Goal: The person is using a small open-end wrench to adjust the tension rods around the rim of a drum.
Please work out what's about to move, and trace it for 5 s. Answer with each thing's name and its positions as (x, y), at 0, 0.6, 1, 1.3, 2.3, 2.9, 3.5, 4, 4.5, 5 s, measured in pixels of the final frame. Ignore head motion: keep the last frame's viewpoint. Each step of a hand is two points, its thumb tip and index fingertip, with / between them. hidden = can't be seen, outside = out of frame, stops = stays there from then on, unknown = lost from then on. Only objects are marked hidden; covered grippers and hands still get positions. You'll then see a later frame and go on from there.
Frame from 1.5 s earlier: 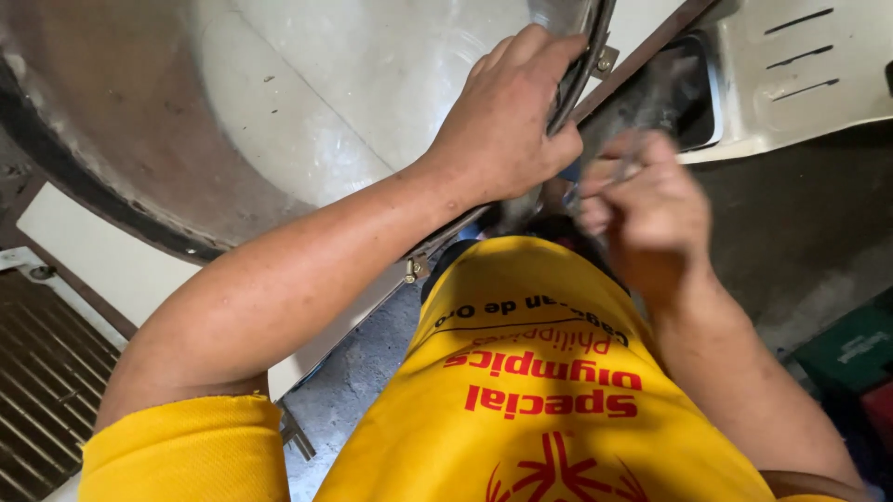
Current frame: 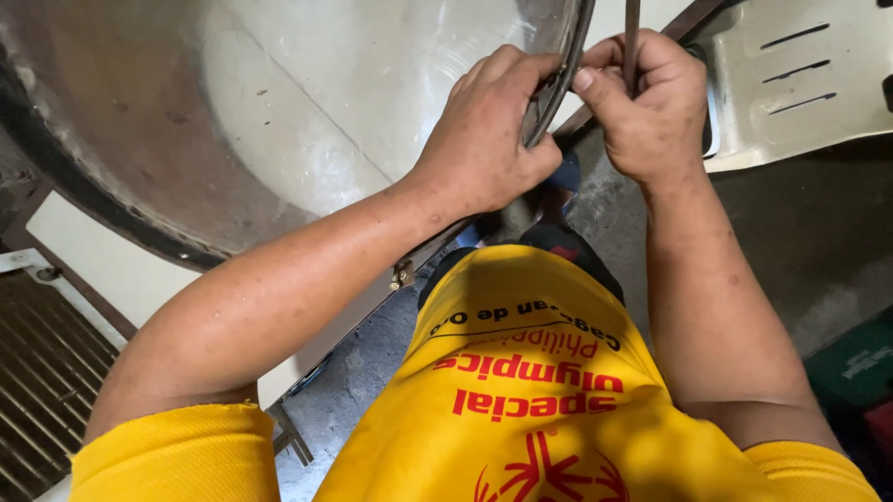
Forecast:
small open-end wrench: (632, 42) (629, 44) (624, 55) (623, 64) (619, 53) (619, 39) (620, 40) (607, 44) (620, 70) (621, 48)
right hand: (581, 72)/(590, 60) (585, 66)/(593, 69) (579, 72)/(593, 67) (577, 72)/(588, 63) (579, 73)/(590, 56) (580, 76)/(592, 67) (573, 83)/(596, 52) (570, 90)/(593, 65) (573, 81)/(594, 63) (578, 76)/(591, 62)

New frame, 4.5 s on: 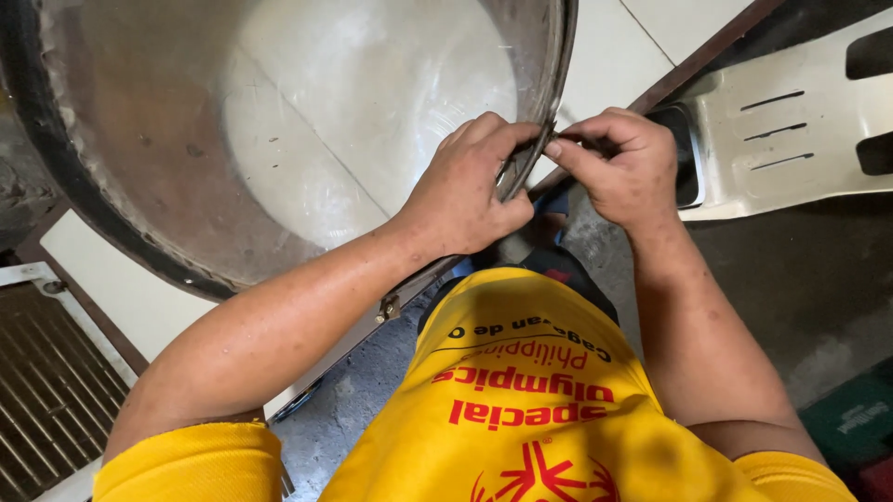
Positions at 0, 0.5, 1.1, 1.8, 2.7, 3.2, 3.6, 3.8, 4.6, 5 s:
small open-end wrench: (586, 139) (587, 121) (587, 123) (592, 117) (591, 118) (584, 122) (587, 116) (585, 128) (626, 91) (670, 61)
tension rod with metal claw: (553, 137) (555, 136) (556, 138) (555, 138) (554, 138) (556, 137) (554, 139) (555, 138) (581, 130) (637, 88)
right hand: (546, 146)/(564, 132) (550, 141)/(562, 131) (545, 152)/(565, 126) (551, 149)/(564, 132) (555, 143)/(562, 133) (548, 147)/(562, 135) (546, 151)/(564, 124) (548, 147)/(562, 125) (591, 130)/(586, 125) (652, 94)/(632, 92)

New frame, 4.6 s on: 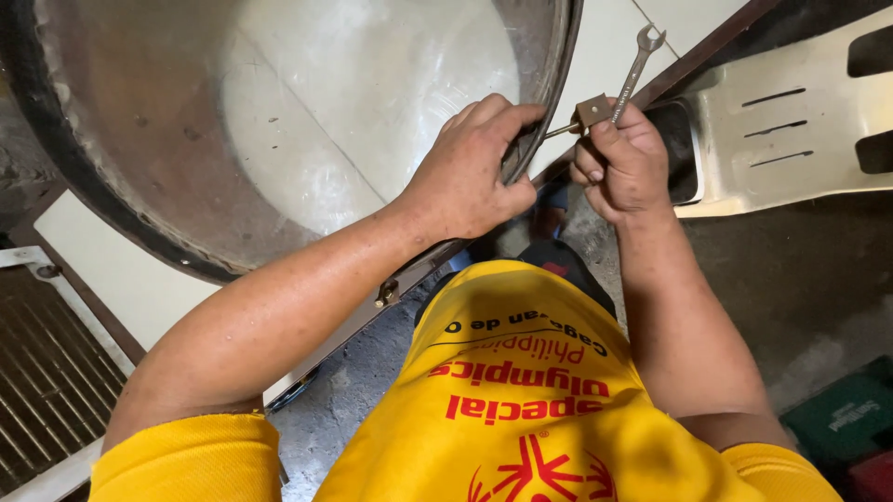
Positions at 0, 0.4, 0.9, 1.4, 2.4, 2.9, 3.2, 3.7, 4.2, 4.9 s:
small open-end wrench: (632, 78) (676, 49) outside outside outside outside outside outside outside outside
large drum with clear head: (290, 86) (290, 86) (290, 86) (290, 86) (290, 86) (290, 86) (290, 86) (290, 86) (290, 86) (336, 94)
tension rod with metal claw: (586, 117) (643, 76) (670, 8) outside outside outside outside outside outside hidden
left hand: (531, 184)/(543, 108) (527, 179)/(543, 110) (523, 167)/(545, 107) (537, 161)/(543, 104) (548, 148)/(541, 96) (551, 141)/(541, 101) (545, 141)/(541, 99) (537, 131)/(537, 99) (534, 133)/(529, 96) (541, 131)/(534, 96)
right hand: (596, 118)/(591, 113) (658, 83)/(638, 81) (686, 1)/(676, 6) (632, 12)/(633, 18) outside outside outside outside outside outside

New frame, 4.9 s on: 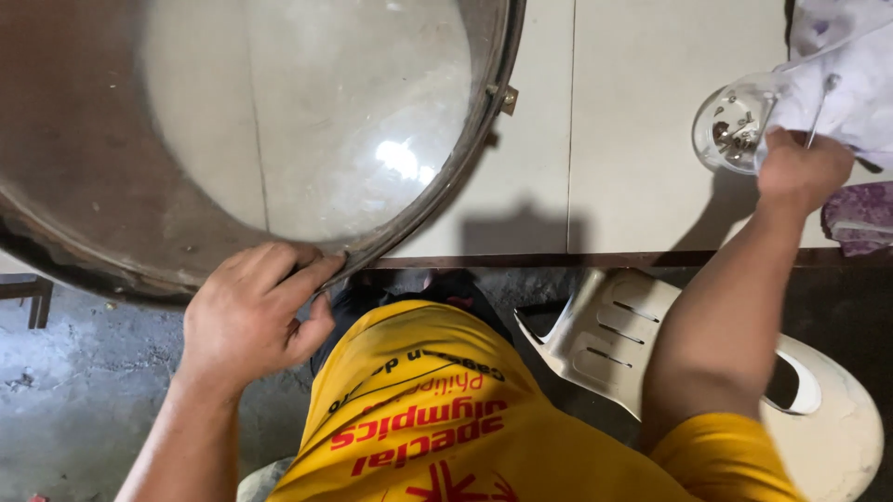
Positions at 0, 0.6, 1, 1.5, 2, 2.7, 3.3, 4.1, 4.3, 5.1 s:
small open-end wrench: (818, 114) (532, 134) (514, 125) hidden hidden hidden (473, 192) (438, 229) (460, 229) (568, 225)
large drum with clear head: (230, 86) (281, 99) (285, 99) (329, 56) (316, 91) (293, 111) (319, 96) (294, 96) (293, 91) (237, 81)
left hand: (317, 293)/(336, 259) (278, 329)/(274, 295) (277, 315)/(265, 301) outside (53, 281)/(2, 234) outside outside outside outside (355, 290)/(361, 254)
right hand: (775, 127)/(774, 147) (494, 148)/(502, 166) (478, 138)/(500, 170) (537, 58)/(530, 62) (487, 48)/(518, 104) (443, 121)/(463, 137) (443, 208)/(454, 227) (398, 231)/(414, 264) (424, 243)/(430, 252) (521, 240)/(520, 235)

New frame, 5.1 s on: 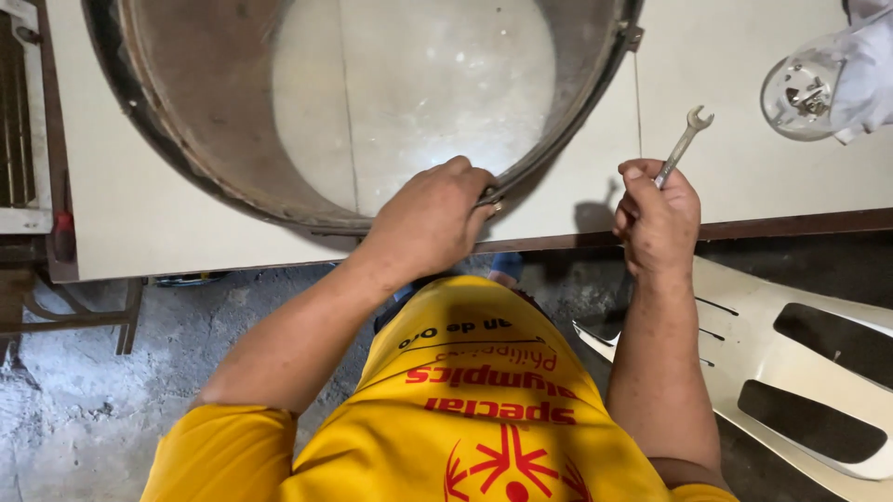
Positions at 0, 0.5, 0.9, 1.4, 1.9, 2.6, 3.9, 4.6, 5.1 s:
small open-end wrench: (678, 151) (703, 40) (686, 4) (588, 201) (509, 244) (488, 238) (590, 214) (482, 242) (471, 231)
large drum with clear head: (363, 63) (371, 49) (372, 46) (380, 59) (325, 94) (293, 138) (298, 114) (299, 86) (309, 80)
tension rod with metal claw: (494, 205) (494, 205) (494, 205) (494, 205) (493, 212) (474, 206) (485, 207) stops
left hand: (488, 215)/(488, 188) (492, 209)/(492, 184) (494, 210)/(491, 182) (480, 217)/(492, 188) (454, 219)/(481, 191) (471, 261)/(486, 198) (449, 216)/(488, 181) (444, 218)/(486, 184) (432, 222)/(481, 183)
right hand: (629, 173)/(627, 171) (651, 60)/(649, 48) (631, 32)/(647, 52) (607, 224)/(597, 218) (512, 279)/(493, 280) (486, 262)/(470, 266) (591, 244)/(592, 255) (475, 268)/(459, 273) (447, 246)/(441, 256)

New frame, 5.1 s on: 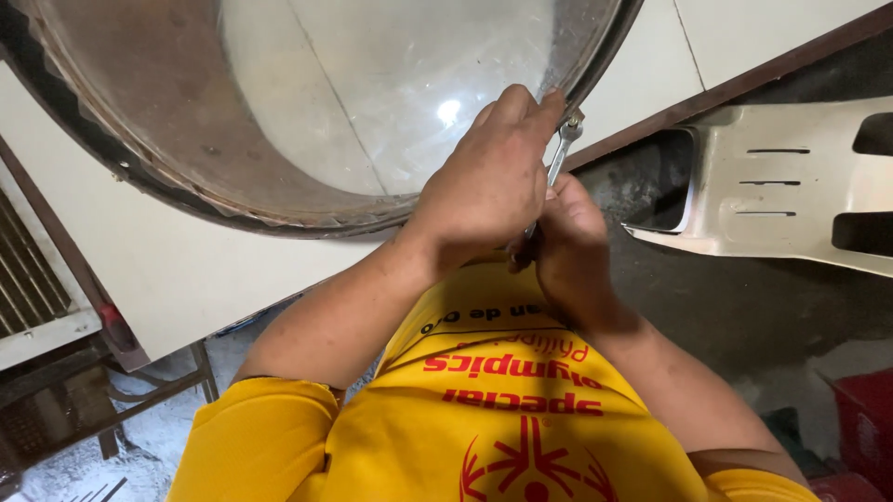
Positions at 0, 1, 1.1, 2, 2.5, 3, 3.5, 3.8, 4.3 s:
small open-end wrench: (558, 160) (633, 130) (604, 162) (556, 151) (594, 150) (647, 97) (582, 164) (568, 158) (558, 147)
left hand: (517, 166)/(558, 98) (529, 154)/(562, 95) (529, 155)/(564, 92) (526, 158)/(556, 92) (541, 128)/(556, 87) (549, 178)/(552, 84) (539, 173)/(559, 90) (526, 165)/(558, 91) (524, 157)/(559, 88)
right hand: (537, 189)/(531, 203) (646, 156)/(654, 175) (620, 199)/(611, 202) (528, 189)/(531, 211) (603, 172)/(588, 182) (671, 98)/(671, 100) (588, 194)/(577, 210) (558, 183)/(548, 210) (538, 167)/(526, 191)

